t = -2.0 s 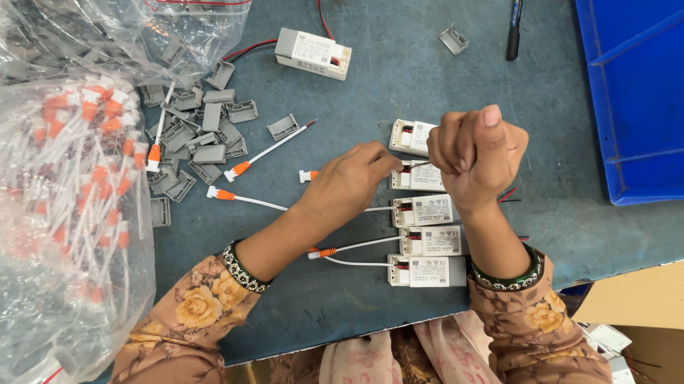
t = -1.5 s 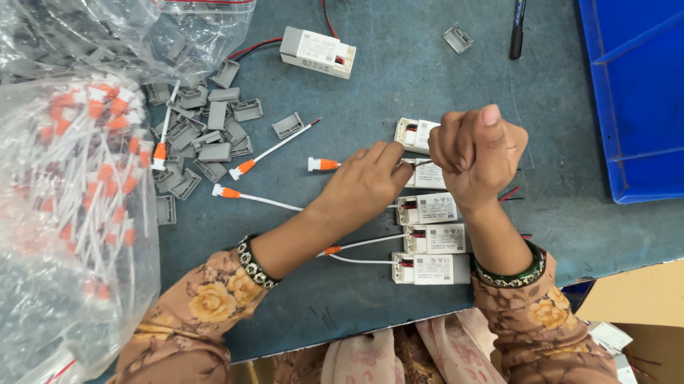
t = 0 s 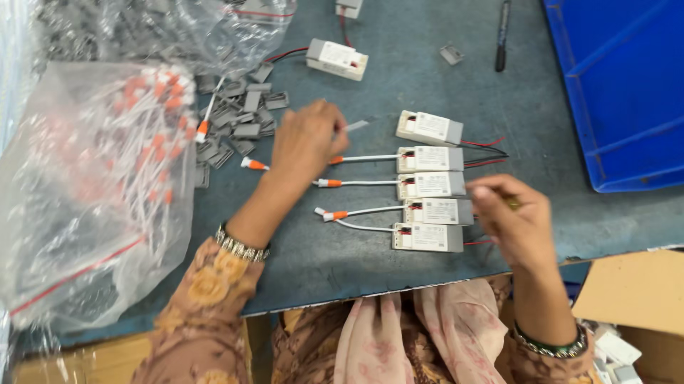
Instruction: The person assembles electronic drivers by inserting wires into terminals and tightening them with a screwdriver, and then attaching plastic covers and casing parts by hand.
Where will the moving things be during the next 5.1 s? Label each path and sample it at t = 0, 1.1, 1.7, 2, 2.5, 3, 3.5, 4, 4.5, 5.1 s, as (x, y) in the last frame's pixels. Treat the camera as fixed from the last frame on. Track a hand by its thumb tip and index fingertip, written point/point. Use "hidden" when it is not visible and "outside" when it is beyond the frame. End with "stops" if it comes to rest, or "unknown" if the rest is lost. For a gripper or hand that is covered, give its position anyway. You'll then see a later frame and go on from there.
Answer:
yellow-handled screwdriver: (512, 202) (479, 210) (470, 213) (474, 204) (470, 211) (467, 155) (453, 133) (434, 120) (418, 123) (407, 127)
white LED driver: (430, 129) (430, 129) (430, 129) (430, 129) (430, 129) (415, 132) (411, 142) stops
white cable with orange connector: (351, 127) (398, 198) (421, 194) (423, 186) (402, 190) (367, 132) (371, 136) (320, 155) (319, 156) (319, 161)
left hand: (341, 133)/(337, 127) (431, 208)/(426, 200) (416, 188)/(414, 188) (419, 189)/(416, 190) (423, 197)/(421, 198) (384, 132)/(383, 135) (382, 141)/(379, 141) (385, 137)/(381, 140) (387, 138)/(381, 139) (388, 143)/(383, 143)
right hand: (480, 188)/(471, 186) (446, 202)/(446, 201) (437, 200)/(436, 196) (436, 192)/(435, 187) (436, 202)/(438, 202) (440, 141)/(439, 132) (430, 125)/(430, 124) (521, 65)/(480, 115) (489, 73)/(458, 123) (463, 85)/(447, 134)

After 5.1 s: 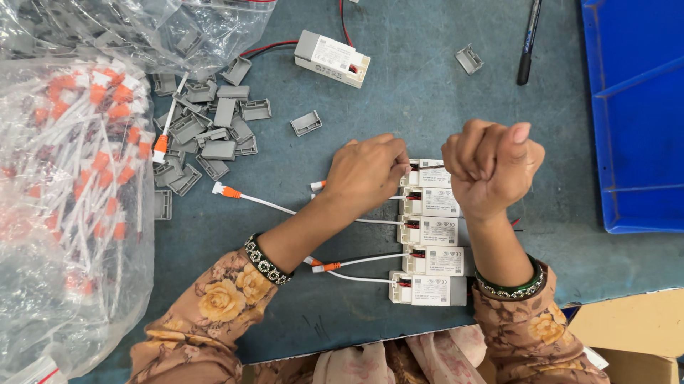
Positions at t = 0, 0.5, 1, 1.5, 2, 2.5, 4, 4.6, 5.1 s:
yellow-handled screwdriver: (440, 166) (470, 161) (469, 169) (460, 171) (540, 169) (459, 152) (444, 156) stops
left hand: (405, 167)/(399, 166) (410, 170)/(404, 165) (416, 165)/(408, 160) (417, 167)/(409, 161) (414, 164)/(408, 161) (413, 164)/(407, 161) (409, 163)/(412, 155) (410, 161)/(411, 160) (411, 171)/(403, 162)
right hand: (526, 132)/(486, 178) (591, 124)/(534, 167) (432, 178)/(432, 150) (430, 169)/(433, 159) (587, 122)/(543, 155) (574, 80)/(516, 138) (514, 99)/(479, 146) (512, 108)/(477, 154) (512, 111)/(477, 153)

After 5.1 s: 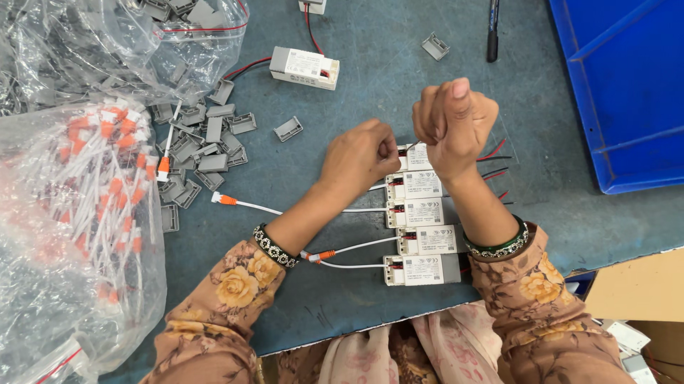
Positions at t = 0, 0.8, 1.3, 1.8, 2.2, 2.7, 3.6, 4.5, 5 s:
yellow-handled screwdriver: (417, 143) (416, 144) (414, 143) (414, 142) (413, 143) (418, 144) hidden (542, 177) (542, 177)
white cable with orange connector: hidden hidden (375, 164) (340, 175) (312, 185) (319, 171) (376, 167) (344, 176) (344, 176)
white cable with orange connector: (169, 141) (169, 141) (169, 141) (169, 141) (169, 141) (169, 141) (169, 141) (182, 128) (224, 171)
left hand: (396, 160)/(388, 152) (389, 159)/(391, 153) (391, 159)/(384, 155) (392, 160)/(386, 153) (392, 158)/(388, 152) (382, 169)/(390, 155) (376, 162)/(375, 146) (268, 132)/(260, 118) (362, 215)/(374, 198)
right hand: (465, 87)/(447, 133) (463, 85)/(448, 132) (466, 86)/(449, 131) (464, 82)/(449, 130) (467, 83)/(451, 131) (470, 85)/(452, 133) (514, 154)/(530, 168) (535, 230)/(527, 228) (423, 260)/(420, 229)

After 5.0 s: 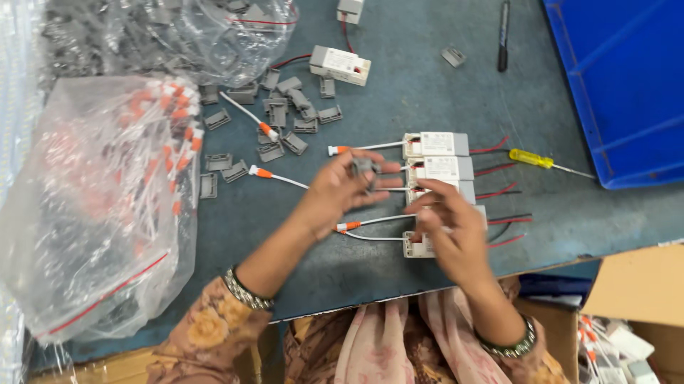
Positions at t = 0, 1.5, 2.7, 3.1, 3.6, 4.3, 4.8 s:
white LED driver: (454, 218) (454, 218) (454, 218) (454, 218) (454, 218) (454, 218) (436, 187)
white LED driver: (427, 245) (431, 237) (430, 221) stops
white cable with orange connector: (367, 238) (324, 220) (393, 220) (378, 221) stops
grey plastic cover: (363, 169) (437, 231) (410, 223) (400, 227) (405, 225) (411, 222) (411, 222)
grey plastic cover: (369, 179) hidden hidden (362, 198) (349, 186) (404, 200) (469, 177)
left hand: (370, 172)/(381, 160) (394, 231)/(389, 226) (390, 228)/(384, 215) (380, 204)/(370, 178) (370, 188)/(361, 170) (399, 209)/(401, 173) (424, 196)/(423, 170)
right hand: (423, 213)/(422, 186) (432, 244)/(438, 216) (418, 243)/(412, 215) (429, 169)/(429, 208) (400, 169)/(408, 206) (431, 199)/(417, 191) (477, 183)/(472, 166)

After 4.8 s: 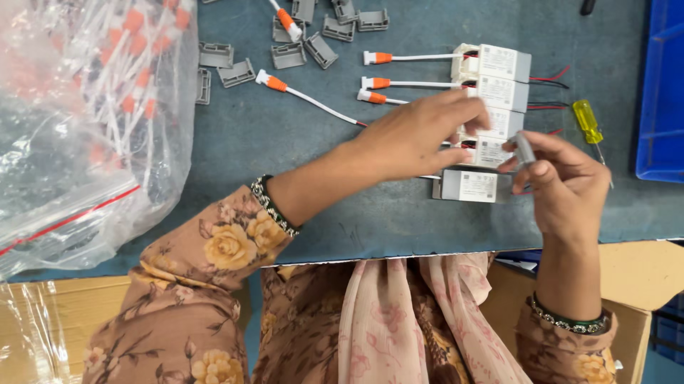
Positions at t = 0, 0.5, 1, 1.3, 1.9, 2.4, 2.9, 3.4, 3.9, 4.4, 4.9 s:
white LED driver: (483, 153) (477, 145) (479, 144) (478, 147) (479, 140) (478, 137) (478, 135) (477, 135) (481, 132) (466, 146) (487, 150)
white cable with orange connector: hidden (443, 131) (442, 138) (440, 142) (444, 134) (442, 135) (441, 133) (440, 134) (440, 130) (405, 154) (405, 154)
grey plastic cover: (524, 148) (484, 148) (465, 143) (463, 147) (465, 139) (467, 137) (467, 136) (465, 136) (465, 136) (456, 147) (467, 150)
left hand: (468, 160)/(479, 128) (438, 139)/(437, 120) (436, 143)/(429, 135) (436, 148)/(430, 141) (441, 143)/(434, 135) (442, 142)/(434, 134) (444, 142)/(433, 134) (438, 140)/(433, 127) (440, 142)/(431, 110) (378, 22)/(381, 3) (440, 47)/(431, 42)
right hand: (534, 157)/(526, 135) (481, 162)/(488, 131) (458, 164)/(471, 126) (458, 169)/(470, 131) (460, 157)/(461, 123) (469, 157)/(466, 119) (465, 158)/(467, 120) (497, 142)/(503, 120) (591, 27)/(550, 108) (506, 68)/(494, 123) (458, 97)/(486, 52)

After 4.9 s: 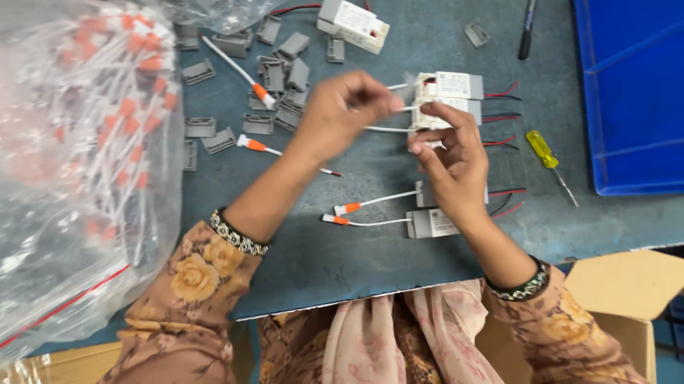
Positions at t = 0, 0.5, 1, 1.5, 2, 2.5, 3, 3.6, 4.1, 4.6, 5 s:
white LED driver: (449, 109) (449, 109) (449, 109) (449, 109) (449, 109) (449, 109) (449, 109) (450, 113) (473, 118) (458, 118) (455, 119)
white LED driver: (438, 139) (448, 139) (445, 142) (439, 144) (435, 150) (434, 152) (440, 176) stops
white cable with orange connector: (405, 109) (405, 109) (405, 109) (405, 109) (405, 109) (405, 109) (385, 107) (361, 105) (393, 108) (425, 111) (427, 118)
white cable with orange connector: (385, 129) (405, 135) (400, 142) (391, 143) (375, 150) (353, 180) stops
grey plastic cover: (406, 85) (440, 136) (431, 144) (429, 145) (430, 151) (429, 152) (421, 179) stops
grey plastic cover: (336, 50) (336, 50) (336, 50) (336, 50) (336, 50) (362, 58) (434, 82) (466, 102) (414, 132) (443, 116) (438, 119)
left hand: (396, 108)/(388, 103) (399, 138)/(399, 133) (400, 144)/(397, 142) (399, 144)/(398, 142) (403, 150)/(396, 141) (364, 72)/(359, 62) (424, 88)/(416, 93) (447, 91)/(441, 92) (414, 88)/(412, 84) (411, 122)/(407, 114) (410, 129)/(406, 119)
right hand: (418, 147)/(435, 109) (441, 157)/(442, 119) (436, 163)/(431, 128) (440, 164)/(436, 130) (466, 46)/(469, 102) (451, 53)/(454, 108) (465, 80)/(477, 68) (466, 122)/(471, 86) (429, 112)/(388, 124) (441, 130)/(435, 91) (444, 136)/(435, 101)

